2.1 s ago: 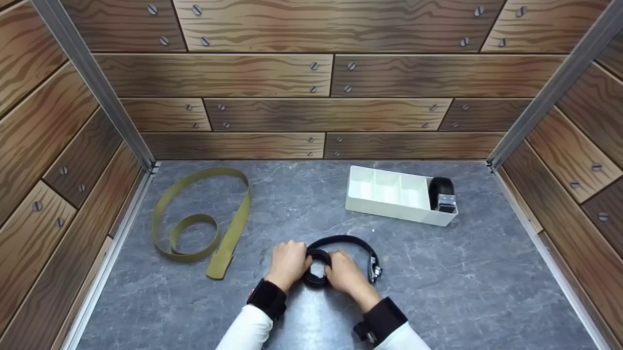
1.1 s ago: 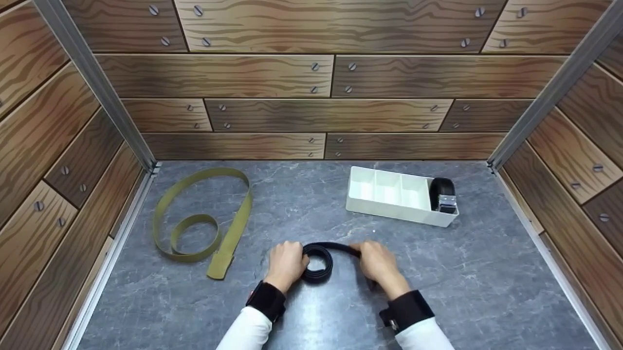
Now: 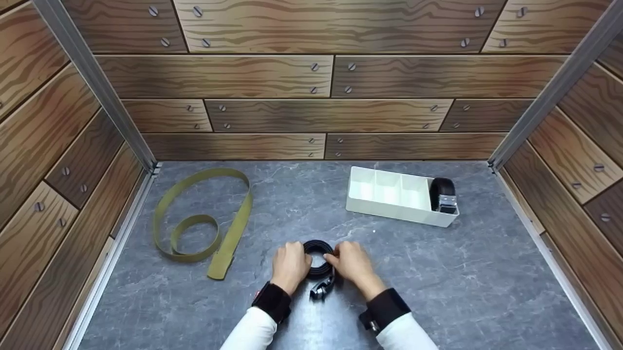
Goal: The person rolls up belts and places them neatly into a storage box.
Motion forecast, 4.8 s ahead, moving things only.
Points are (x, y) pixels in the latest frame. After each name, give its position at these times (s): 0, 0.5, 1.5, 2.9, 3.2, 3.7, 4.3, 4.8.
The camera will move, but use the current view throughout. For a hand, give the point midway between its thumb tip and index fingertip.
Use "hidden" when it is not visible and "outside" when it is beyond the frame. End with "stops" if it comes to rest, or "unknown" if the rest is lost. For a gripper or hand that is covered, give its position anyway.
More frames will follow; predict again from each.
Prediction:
black leather belt: (318, 262) (318, 265) (317, 260) (324, 238) (326, 239) (342, 234) (406, 180) (415, 176)
left hand: (312, 258) (315, 256) (313, 248) (321, 235) (324, 238) (333, 242) (323, 258) (323, 261)
right hand: (338, 260) (338, 258) (333, 248) (338, 235) (339, 234) (356, 227) (417, 179) (426, 175)

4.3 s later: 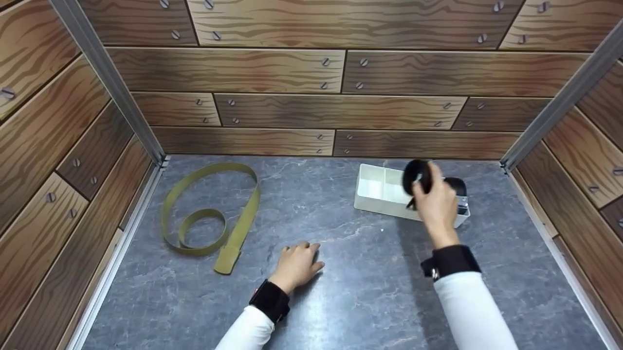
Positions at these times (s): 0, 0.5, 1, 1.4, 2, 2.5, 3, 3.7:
left hand: (330, 256) (330, 259) (329, 260) (328, 261) (317, 255) (255, 240) (246, 247) (297, 256)
right hand: (427, 178) (437, 175) (429, 178) (425, 182) (426, 184) (430, 186) (403, 198) (338, 240)

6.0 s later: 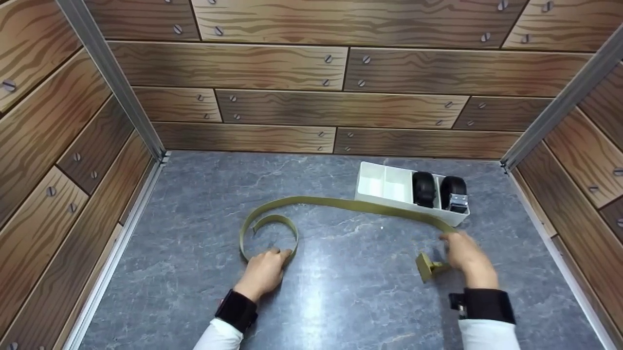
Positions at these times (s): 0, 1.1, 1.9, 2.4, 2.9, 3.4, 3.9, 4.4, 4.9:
left hand: (295, 262) (314, 243) (314, 257) (314, 260) (316, 256) (316, 259) (313, 256) (320, 249) (321, 252)
right hand: (447, 246) (334, 254) (335, 251) (332, 251) (325, 258) (325, 253) (326, 253) (325, 247) (328, 246)

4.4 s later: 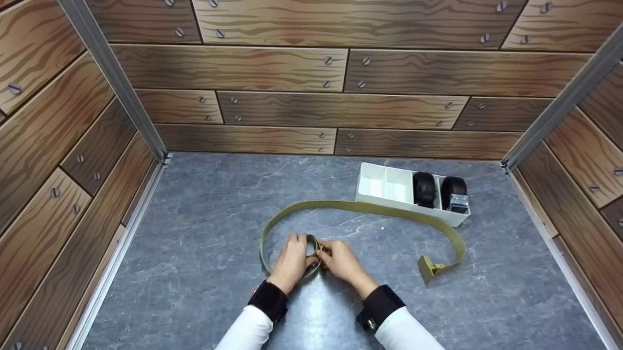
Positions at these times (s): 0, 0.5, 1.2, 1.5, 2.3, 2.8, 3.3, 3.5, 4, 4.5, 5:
olive green canvas belt: (328, 205) (328, 205) (332, 211) (334, 212) (333, 222) (349, 219) (348, 219) (351, 217) stops
left hand: (321, 249) (322, 253) (316, 255) (314, 254) (310, 255) (304, 254) stops
right hand: (326, 248) (329, 247) (324, 252) (329, 245) (339, 224) (367, 219) (363, 219) (340, 227) (334, 229) (336, 233) (317, 259)

